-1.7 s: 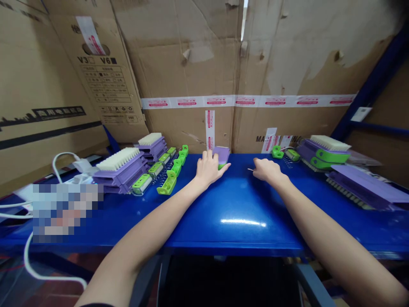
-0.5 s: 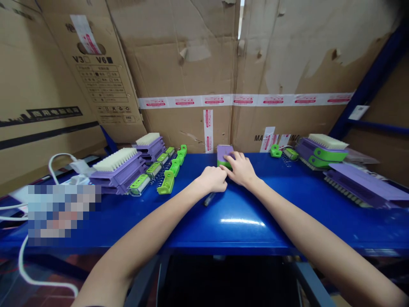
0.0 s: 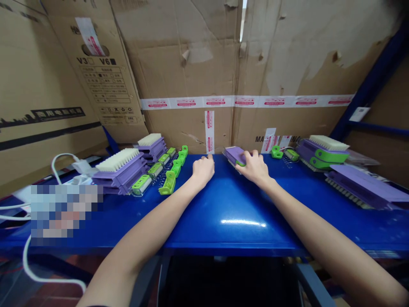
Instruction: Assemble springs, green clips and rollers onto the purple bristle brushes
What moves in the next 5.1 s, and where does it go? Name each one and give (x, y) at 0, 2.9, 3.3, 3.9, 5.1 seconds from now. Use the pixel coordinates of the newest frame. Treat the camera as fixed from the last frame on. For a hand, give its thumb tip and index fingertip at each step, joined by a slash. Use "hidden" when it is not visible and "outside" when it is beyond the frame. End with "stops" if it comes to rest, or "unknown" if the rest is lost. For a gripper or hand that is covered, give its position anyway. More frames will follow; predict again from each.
purple bristle brush with green clip: (235, 156) hidden (344, 172) (364, 190) (364, 190)
purple bristle brush: (364, 187) (364, 187) (364, 187) (230, 161) (229, 164)
left hand: (213, 163)/(209, 158) (212, 171)/(212, 163) (211, 169)/(213, 162) (207, 167)/(210, 160) (228, 173)/(225, 158)

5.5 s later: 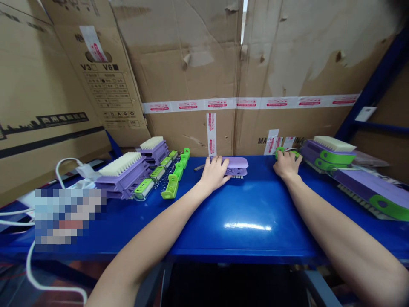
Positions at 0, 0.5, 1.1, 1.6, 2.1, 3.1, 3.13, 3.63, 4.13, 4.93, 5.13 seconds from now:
purple bristle brush: (232, 166) (231, 166) (226, 164) (226, 163) (230, 165) (223, 167) (223, 167) (219, 169) (219, 169) (235, 164) (247, 163)
green U-shaped clip: (281, 153) (259, 160) (248, 169) (246, 175) (244, 177) (241, 169) (241, 169) (238, 171) (243, 168) (250, 165) (260, 167)
left hand: (231, 175)/(228, 160) (230, 174)/(227, 160) (225, 171)/(221, 158) (226, 171)/(221, 157) (230, 175)/(230, 160) (234, 178)/(231, 155) (233, 177)/(230, 156) (230, 177)/(231, 158) (230, 177)/(237, 155) (234, 174)/(233, 156) (232, 172)/(231, 158)
right hand: (278, 161)/(277, 152) (265, 158)/(259, 150) (253, 176)/(247, 159) (250, 179)/(239, 166) (245, 175)/(241, 163) (236, 163)/(236, 150) stops

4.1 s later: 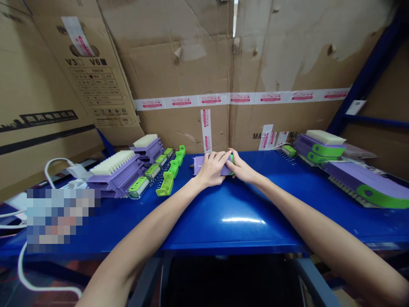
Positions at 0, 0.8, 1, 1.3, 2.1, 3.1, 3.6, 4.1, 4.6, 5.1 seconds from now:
purple bristle brush: (213, 165) (229, 160) (242, 158) (239, 161) (232, 165) (226, 161) (226, 161) (222, 157) (219, 154) (219, 152)
green U-shaped clip: (237, 164) (244, 160) (254, 162) (208, 152) stops
small flat green plate: (289, 149) (289, 149) (289, 149) (289, 149) (289, 149) (287, 148) (284, 151) (277, 153) (279, 152) (281, 153)
metal coil spring: (286, 158) (286, 158) (286, 158) (283, 157) (275, 156) (257, 162) stops
left hand: (225, 172)/(232, 151) (229, 170)/(228, 152) (227, 168)/(226, 154) (234, 169)/(229, 155) (234, 170)/(223, 161) (227, 165)/(217, 158) (227, 165)/(217, 159) (220, 162)/(214, 156) (213, 162)/(213, 160) (219, 167)/(219, 160)

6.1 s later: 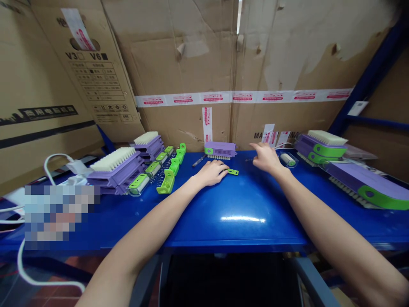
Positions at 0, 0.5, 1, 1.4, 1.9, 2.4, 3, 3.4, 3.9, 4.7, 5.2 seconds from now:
small flat green plate: (233, 171) (232, 171) (234, 177) (236, 172) (229, 168) (226, 165) (223, 159) (223, 160) (226, 167) (223, 166) (223, 166)
metal coil spring: (251, 161) (249, 164) (248, 167) (244, 166) (245, 173) (236, 178) (233, 170) (231, 169) (244, 153) stops
left hand: (228, 172)/(229, 170) (226, 173)/(233, 168) (227, 178)/(233, 172) (231, 176)/(241, 173) (226, 169)/(234, 165) (224, 169)/(227, 168) (222, 162)/(227, 154) (225, 162)/(227, 156) (225, 162)/(228, 160) (232, 164)/(227, 162) (228, 165)/(226, 164)
right hand: (256, 158)/(249, 146) (258, 165)/(248, 157) (254, 172)/(249, 169) (246, 161)/(241, 165) (236, 166)/(236, 169) (228, 172)/(238, 176) (231, 172)/(232, 172) (226, 169)/(224, 165) (231, 161)/(232, 157) stops

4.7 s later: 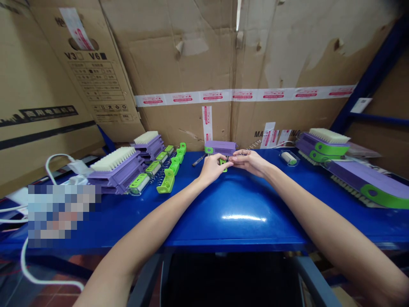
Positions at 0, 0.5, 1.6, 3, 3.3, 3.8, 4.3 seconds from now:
left hand: (232, 163)/(227, 161) (228, 164)/(227, 163) (227, 165)/(226, 162) (227, 160)/(225, 153) (227, 162)/(225, 154) (225, 163)/(223, 151) (225, 160)/(225, 152)
right hand: (232, 160)/(235, 155) (232, 160)/(234, 155) (229, 163)/(234, 159) (229, 164)/(231, 158) (229, 165)/(228, 160) stops

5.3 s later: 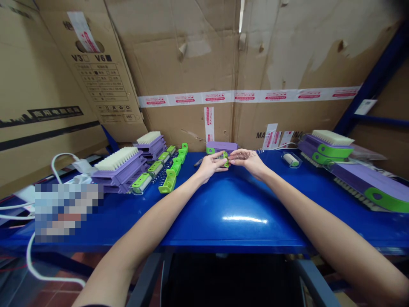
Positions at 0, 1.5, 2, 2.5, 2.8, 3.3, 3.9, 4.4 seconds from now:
small flat green plate: (226, 160) (225, 164) (226, 169) (226, 171) (227, 170) stops
metal coil spring: (244, 154) (241, 159) (240, 162) (239, 164) (240, 164) (238, 160) (230, 158) (229, 159)
left hand: (228, 160)/(224, 151) (226, 166)/(229, 155) (229, 167)/(231, 157) (232, 168)/(233, 160) (228, 172)/(233, 161) (229, 173)/(232, 163) (227, 169)/(227, 158) (227, 165)/(226, 158)
right hand: (230, 162)/(231, 155) (227, 165)/(226, 159) (228, 167)/(227, 163) (229, 168)/(227, 164) (229, 169)/(227, 163) (228, 170)/(227, 165) (230, 170)/(223, 162) (229, 167)/(227, 163)

